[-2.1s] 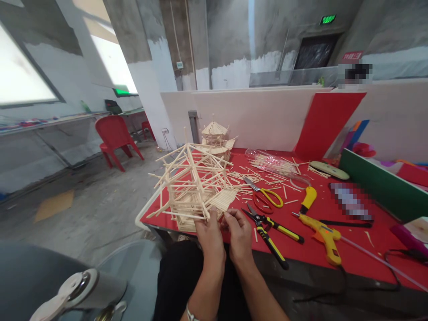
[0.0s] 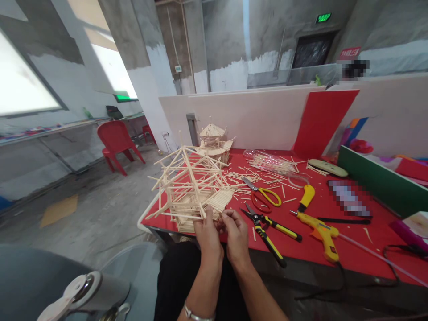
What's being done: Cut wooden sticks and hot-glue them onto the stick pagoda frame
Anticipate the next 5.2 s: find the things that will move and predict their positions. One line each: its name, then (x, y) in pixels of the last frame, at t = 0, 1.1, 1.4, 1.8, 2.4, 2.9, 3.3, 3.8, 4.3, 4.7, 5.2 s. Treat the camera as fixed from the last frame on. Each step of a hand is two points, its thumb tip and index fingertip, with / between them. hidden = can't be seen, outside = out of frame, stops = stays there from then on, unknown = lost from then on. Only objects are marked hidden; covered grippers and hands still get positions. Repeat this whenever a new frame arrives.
left hand: (212, 205)/(208, 211) (211, 205)/(208, 211) (212, 205)/(209, 211) (212, 205)/(208, 211) (212, 205)/(209, 210) (212, 205)/(210, 211) (213, 205)/(209, 210) (209, 234)/(200, 231) (239, 224)/(235, 218) (240, 220)/(238, 217) (236, 218)/(234, 218)
right hand: (223, 213)/(222, 219) (223, 213)/(222, 218) (224, 213)/(223, 218) (224, 212)/(222, 218) (224, 212)/(223, 218) (224, 212)/(223, 218) (231, 214)/(225, 216) (240, 223)/(235, 223) (257, 221)/(253, 220) (252, 197)/(252, 197) (240, 185)/(240, 182)

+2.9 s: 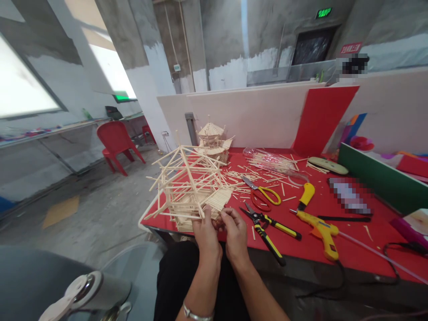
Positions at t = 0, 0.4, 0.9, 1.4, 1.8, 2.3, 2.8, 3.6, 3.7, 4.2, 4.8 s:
thin wooden stick: hidden hidden hidden hidden hidden (239, 185) (254, 197) (236, 222) (235, 223) (242, 224) (215, 220)
left hand: (210, 204)/(208, 211) (211, 205)/(208, 209) (207, 234)/(199, 231) (237, 223)/(234, 217) (238, 219)/(237, 216) (235, 217)/(233, 217) (245, 218)/(244, 218) (231, 220)/(230, 226) (231, 221)/(230, 226) (241, 232)/(243, 233) (221, 227)/(222, 224)
right hand: (222, 211)/(221, 217) (229, 214)/(224, 215) (238, 223)/(233, 222) (256, 220)/(252, 219) (252, 196)/(251, 196) (239, 184)/(240, 181) (264, 196)/(258, 195) (246, 229)/(242, 221) (245, 229)/(241, 222) (245, 220)/(240, 215) (224, 234)/(219, 240)

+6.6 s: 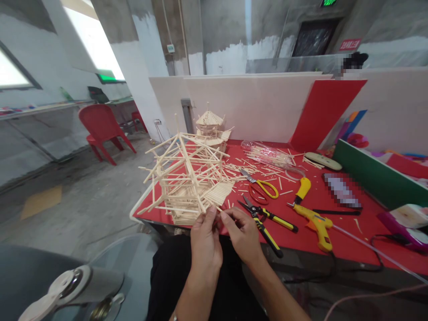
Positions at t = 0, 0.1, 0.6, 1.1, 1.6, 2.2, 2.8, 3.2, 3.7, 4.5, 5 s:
black and yellow cutting pliers: (259, 215) (259, 215) (259, 215) (259, 215) (259, 215) (259, 215) (259, 215) (259, 215) (261, 215) (287, 233) (275, 228)
thin wooden stick: (215, 205) (215, 205) (215, 205) (215, 205) (215, 205) (215, 205) (252, 242) (259, 238) (243, 215) (248, 205) (253, 205)
left hand: (217, 208)/(214, 209) (217, 208)/(213, 208) (218, 207)/(215, 207) (218, 207)/(215, 207) (218, 207)/(214, 207) (218, 208)/(215, 209) (253, 241)/(250, 243) (263, 240)/(262, 246) (246, 215)/(243, 215) (253, 205)/(248, 207) (257, 207)/(253, 209)
right hand: (223, 213)/(219, 221) (223, 213)/(219, 221) (223, 209)/(220, 221) (223, 209)/(220, 221) (223, 209)/(220, 220) (223, 210)/(221, 222) (256, 241)/(262, 254) (264, 241)/(277, 252) (261, 236)/(271, 209) (298, 259)/(278, 244) (286, 253)/(272, 225)

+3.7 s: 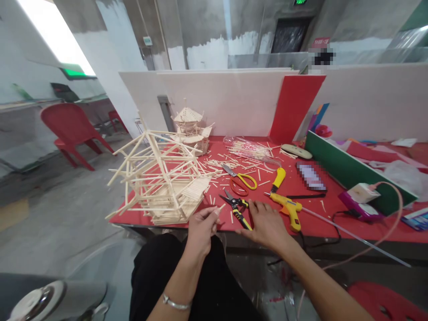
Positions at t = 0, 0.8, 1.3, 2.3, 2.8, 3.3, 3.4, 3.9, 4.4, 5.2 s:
black and yellow cutting pliers: (239, 208) (259, 221) (250, 218) (252, 216) (252, 218) (250, 214) (250, 214) (252, 216) (252, 219) (258, 230)
thin wooden stick: (219, 210) (224, 199) (228, 199) (234, 201) (235, 203) (233, 200) (233, 201) (235, 204) (235, 206) (228, 202)
left hand: (221, 209)/(220, 209) (227, 198)/(225, 201) (231, 200)/(229, 202) (234, 204)/(236, 213) (235, 206)/(233, 218) (233, 205)/(234, 214) (233, 205)/(233, 215) (237, 206)/(238, 213) (237, 206)/(238, 213) (229, 201)/(232, 209)
right hand: (239, 227)/(249, 201) (268, 243)/(253, 233) (259, 240)/(248, 216) (261, 239)/(248, 210) (263, 241)/(249, 216) (259, 236)/(247, 211) (259, 235)/(246, 209) (262, 239)/(247, 211) (263, 243)/(245, 211) (269, 257)/(253, 240)

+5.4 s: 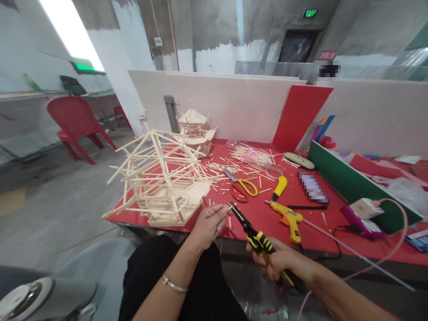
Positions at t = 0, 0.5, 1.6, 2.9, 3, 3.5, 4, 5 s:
black and yellow cutting pliers: (258, 240) (246, 209) (250, 221) (235, 212) stops
thin wooden stick: (228, 208) (227, 206) (224, 211) (214, 227) (206, 225) (189, 209) (188, 206) (190, 205)
left hand: (228, 207)/(233, 215) (227, 207)/(228, 208) (226, 209)/(227, 210) (214, 226)/(216, 226) (207, 223)/(209, 222) (189, 211)/(189, 214) (188, 203)/(185, 209) (191, 201)/(183, 207)
right hand: (270, 271)/(250, 250) (249, 225)/(247, 219) (257, 240)/(250, 214) (219, 222)/(216, 216) (216, 231)/(216, 223) (199, 219)/(196, 217) (195, 213)/(192, 212) (196, 211)/(196, 214)

